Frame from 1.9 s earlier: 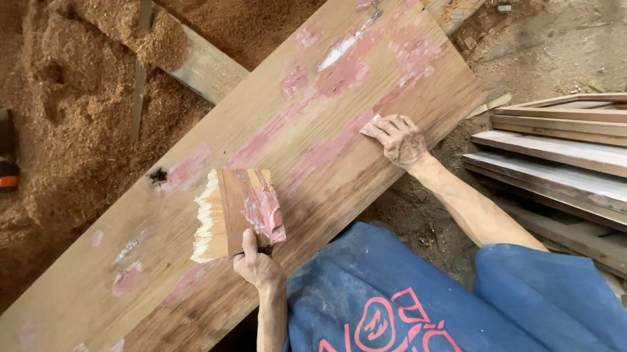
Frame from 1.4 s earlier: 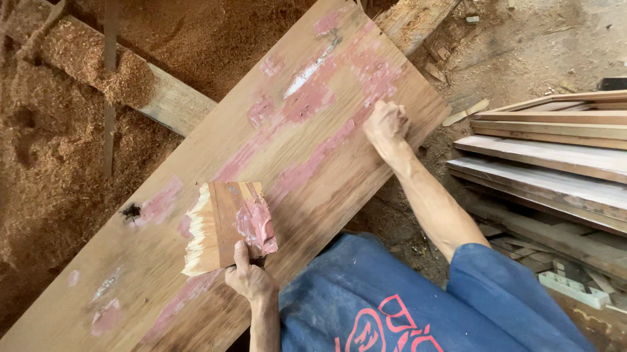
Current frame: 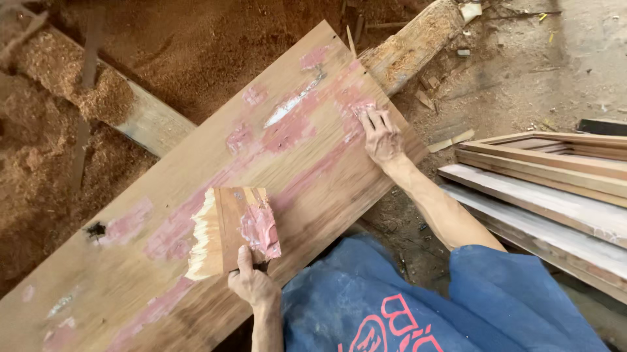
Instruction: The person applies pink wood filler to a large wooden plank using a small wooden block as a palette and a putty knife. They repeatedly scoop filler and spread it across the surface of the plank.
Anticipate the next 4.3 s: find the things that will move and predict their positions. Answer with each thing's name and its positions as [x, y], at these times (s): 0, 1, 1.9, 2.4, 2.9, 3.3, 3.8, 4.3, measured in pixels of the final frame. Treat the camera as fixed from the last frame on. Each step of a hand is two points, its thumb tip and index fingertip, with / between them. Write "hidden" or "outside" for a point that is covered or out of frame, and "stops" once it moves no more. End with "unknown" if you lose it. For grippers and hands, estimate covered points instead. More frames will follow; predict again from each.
wooden palette with pink filler: [233, 231] [250, 220] [250, 232] [249, 237] [251, 249] [244, 260] [244, 273] [239, 279]
small putty knife: [362, 110] [355, 122] [358, 112] [377, 100] [343, 134] [314, 163] [285, 166] [328, 139]
left hand: [240, 246]/[247, 240] [260, 239]/[265, 233] [259, 249]/[264, 244] [259, 255]/[263, 248] [261, 263]/[271, 258] [258, 275]/[266, 268] [259, 286]/[275, 284] [252, 291]/[263, 283]
right hand: [374, 121]/[364, 108] [360, 140]/[355, 130] [367, 122]/[362, 114] [384, 105]/[381, 100] [324, 153]/[323, 148] [319, 163]/[309, 157] [302, 176]/[288, 171] [334, 146]/[327, 144]

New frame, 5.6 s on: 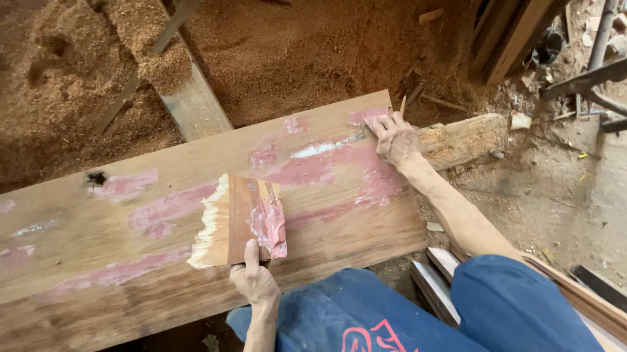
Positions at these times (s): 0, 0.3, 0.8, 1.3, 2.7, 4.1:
wooden palette with pink filler: [240, 221] [243, 224] [231, 218] [114, 325] [156, 251] [184, 246]
small putty knife: [372, 119] [372, 129] [283, 196] [182, 330] [281, 160] [328, 138]
left hand: [248, 243]/[252, 237] [257, 243]/[266, 241] [233, 230]/[247, 237] [115, 339]/[128, 340] [169, 273]/[199, 279] [190, 269]/[214, 273]
right hand: [377, 125]/[375, 119] [385, 137]/[370, 128] [292, 205]/[282, 194] [196, 325]/[175, 334] [293, 167]/[283, 159] [334, 143]/[326, 138]

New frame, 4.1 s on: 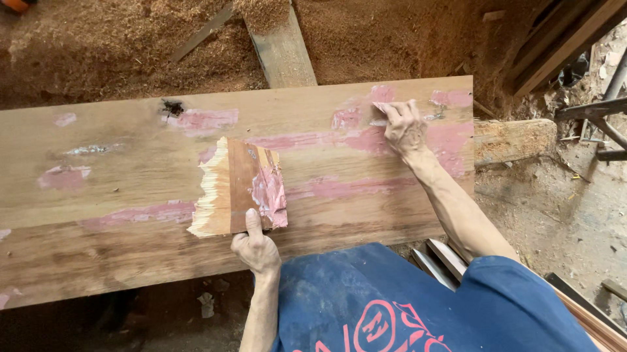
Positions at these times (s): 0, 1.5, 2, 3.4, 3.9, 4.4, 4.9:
wooden palette with pink filler: [241, 188] [237, 189] [179, 221] [156, 225] [166, 221] [170, 196] [162, 210]
small putty knife: [381, 108] [381, 103] [282, 143] [245, 163] [269, 182] [201, 228] [264, 156]
left hand: [249, 212]/[266, 221] [245, 211]/[265, 230] [189, 240]/[203, 231] [164, 247]/[182, 240] [172, 241]/[191, 236] [187, 221]/[213, 223] [176, 231]/[203, 228]
right hand: [387, 113]/[379, 107] [381, 106]/[382, 105] [298, 154]/[283, 142] [256, 177]/[244, 164] [278, 180]/[269, 175] [220, 235]/[196, 229] [271, 159]/[259, 154]

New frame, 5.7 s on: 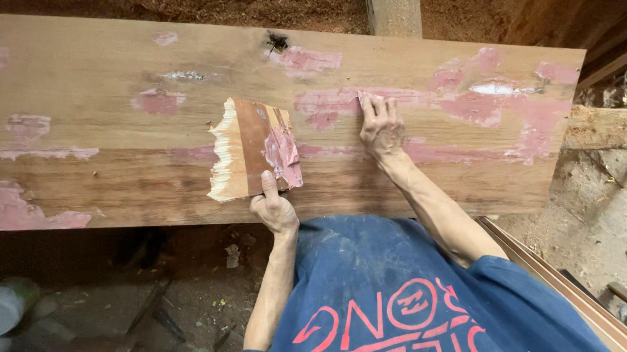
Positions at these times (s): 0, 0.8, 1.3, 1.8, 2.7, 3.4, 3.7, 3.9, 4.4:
wooden palette with pink filler: [255, 150] [251, 147] [264, 132] [290, 124] [353, 131] [345, 138] [348, 140] [363, 136] [359, 138]
small putty knife: [362, 98] [361, 106] [425, 111] [370, 114] [472, 119] [439, 110] [470, 117] [483, 127] [453, 115]
left hand: [264, 172]/[282, 184] [259, 169]/[278, 176] [269, 156]/[281, 162] [293, 147]/[302, 158] [355, 154]/[359, 163] [351, 159]/[355, 164] [355, 161]/[360, 168] [369, 159]/[373, 167] [369, 159]/[375, 176]
right hand: [373, 114]/[366, 95] [362, 112]/[358, 99] [432, 123]/[423, 106] [370, 120]/[364, 115] [472, 124]/[470, 120] [446, 118]/[438, 109] [485, 124]/[475, 116] [495, 141]/[484, 128] [447, 122]/[446, 123]

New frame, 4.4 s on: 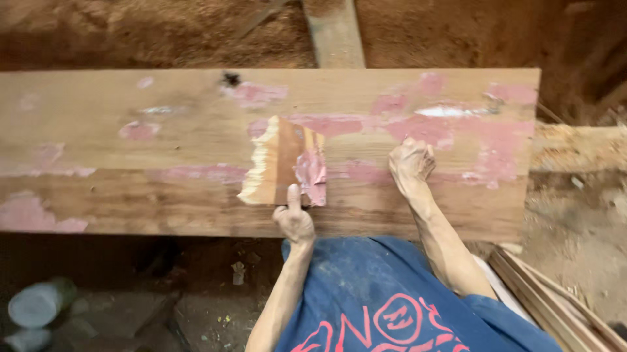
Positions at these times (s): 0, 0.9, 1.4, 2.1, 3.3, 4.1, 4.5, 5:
wooden palette with pink filler: [285, 164] [193, 217] [68, 209] [98, 173] [237, 135] [202, 147] [153, 190] [75, 197]
small putty knife: [408, 142] [284, 187] [107, 217] [247, 175] [419, 144] [335, 145] [288, 145] [177, 162]
left hand: [292, 184]/[304, 201] [196, 233]/[214, 225] [69, 233]/[91, 222] [107, 193]/[133, 201] [234, 155]/[245, 164] [202, 168]/[215, 173] [158, 206]/[175, 204] [76, 216]/[97, 208]
right hand: [401, 149]/[402, 149] [294, 191]/[292, 187] [122, 225]/[107, 220] [253, 187]/[250, 174] [409, 155]/[421, 150] [424, 141]/[430, 149] [292, 147]/[292, 144] [178, 166]/[180, 163]

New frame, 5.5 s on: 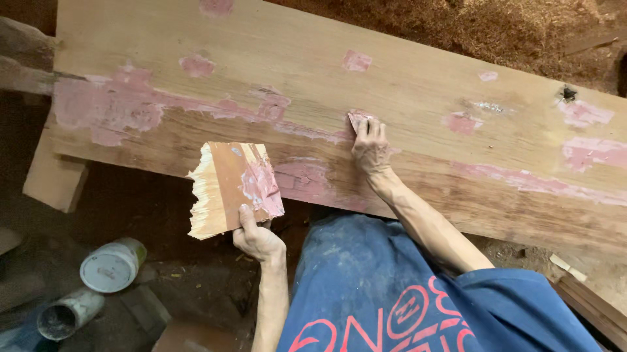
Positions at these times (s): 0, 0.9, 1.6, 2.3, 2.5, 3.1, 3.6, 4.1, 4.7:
wooden palette with pink filler: [235, 187] [243, 171] [245, 175] [169, 159] [163, 147] [155, 154] [92, 202] [79, 215] [73, 222]
small putty knife: [357, 120] [359, 121] [346, 136] [279, 121] [283, 111] [267, 113] [182, 99] [174, 105] [130, 117]
left hand: [240, 208]/[245, 201] [245, 191]/[257, 188] [250, 197]/[253, 189] [171, 180]/[182, 174] [163, 170]/[179, 165] [157, 175]/[174, 169] [94, 220]/[113, 210] [79, 231]/[100, 223] [74, 240]/[96, 231]
right hand: [361, 133]/[361, 116] [361, 135]/[359, 122] [352, 142]/[347, 130] [281, 144]/[278, 121] [286, 133]/[285, 112] [272, 129]/[266, 115] [195, 116]/[186, 99] [185, 123]/[179, 96] [138, 130]/[135, 116]

